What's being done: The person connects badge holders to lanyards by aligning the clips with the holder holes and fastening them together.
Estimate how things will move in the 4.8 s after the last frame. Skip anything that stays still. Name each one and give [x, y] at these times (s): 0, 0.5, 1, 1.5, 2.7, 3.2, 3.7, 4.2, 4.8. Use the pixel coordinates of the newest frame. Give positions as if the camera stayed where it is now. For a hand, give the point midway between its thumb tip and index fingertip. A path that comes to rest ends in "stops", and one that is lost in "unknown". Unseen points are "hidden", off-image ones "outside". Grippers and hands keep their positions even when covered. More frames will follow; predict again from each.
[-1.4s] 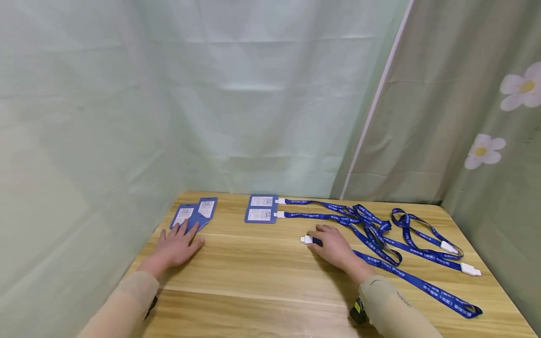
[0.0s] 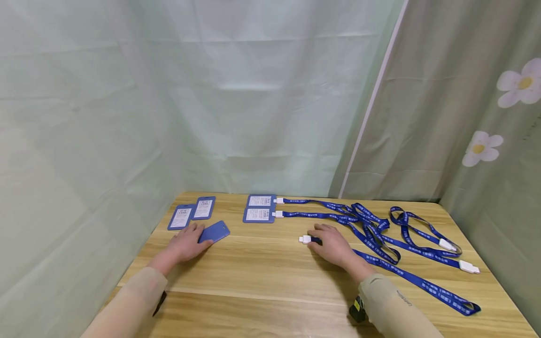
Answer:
blue badge holder: [213, 234] [223, 241] [252, 251] [254, 250] [256, 241] [262, 247] [264, 250] [263, 249] hidden
left hand: [197, 234] [210, 241] [239, 249] [240, 249] [239, 240] [244, 254] [246, 250] [243, 248] unknown

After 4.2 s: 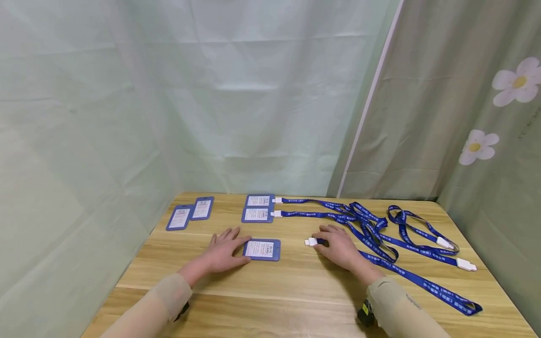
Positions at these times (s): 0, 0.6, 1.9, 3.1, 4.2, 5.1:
blue lanyard with white clip: [391, 268] [389, 267] [375, 264] [369, 263] stops
right hand: [304, 242] [301, 246] [288, 248] [283, 248] stops

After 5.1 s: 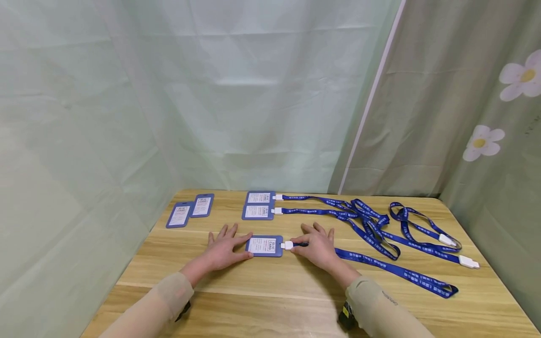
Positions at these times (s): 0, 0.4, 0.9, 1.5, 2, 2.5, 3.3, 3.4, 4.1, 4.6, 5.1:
blue badge holder: hidden hidden hidden [265, 245] [264, 245] [257, 241] [251, 231] [251, 231] [251, 231] [252, 228] [255, 228]
blue lanyard with white clip: [369, 260] [369, 260] [369, 260] [367, 260] [366, 259] [359, 257] [343, 241] [344, 239] [346, 242] [345, 233] [342, 224]

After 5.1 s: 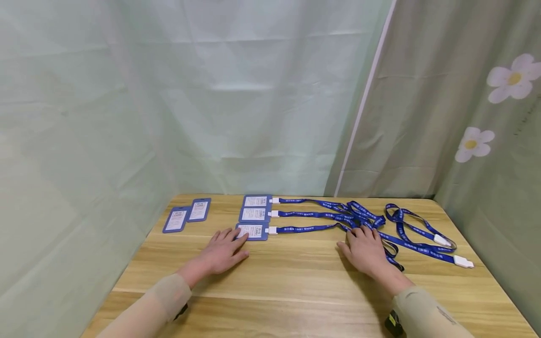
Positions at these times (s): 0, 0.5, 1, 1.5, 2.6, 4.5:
blue lanyard with white clip: [406, 245] [406, 245] [406, 245] [406, 245] [401, 245] [453, 244]
left hand: [238, 244] [239, 244] [260, 242] [303, 258] [382, 298] [357, 268]
right hand: [334, 238] [333, 235] [372, 229] [439, 247] [453, 261] [495, 137]

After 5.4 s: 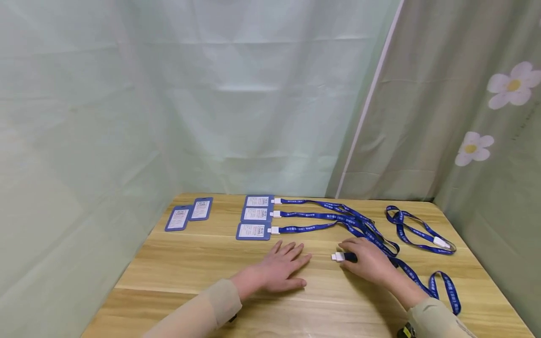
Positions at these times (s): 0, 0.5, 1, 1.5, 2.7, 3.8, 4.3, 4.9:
blue badge holder: [200, 209] [200, 209] [200, 209] [201, 210] [203, 225] [205, 239] [213, 250] [218, 256]

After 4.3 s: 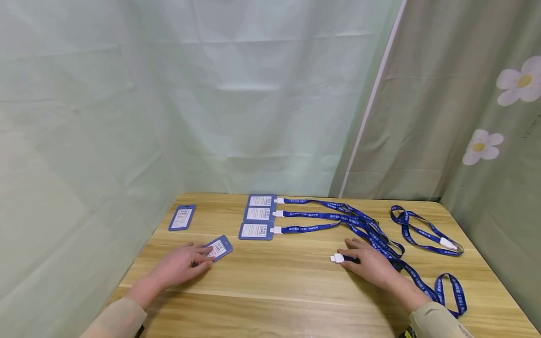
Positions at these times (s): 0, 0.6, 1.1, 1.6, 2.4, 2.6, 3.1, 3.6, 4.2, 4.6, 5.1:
blue lanyard with white clip: [414, 274] [414, 274] hidden hidden [414, 274] [414, 273] [413, 273] [413, 274] [411, 273] [406, 273] [401, 275]
blue badge holder: [215, 250] [220, 256] [222, 257] [222, 258] [226, 257] [233, 258] [251, 261] [271, 260] [278, 261] [284, 262] [274, 264]
left hand: [202, 264] [205, 267] [206, 271] [208, 270] [218, 272] [225, 273] [242, 275] [263, 274] unknown

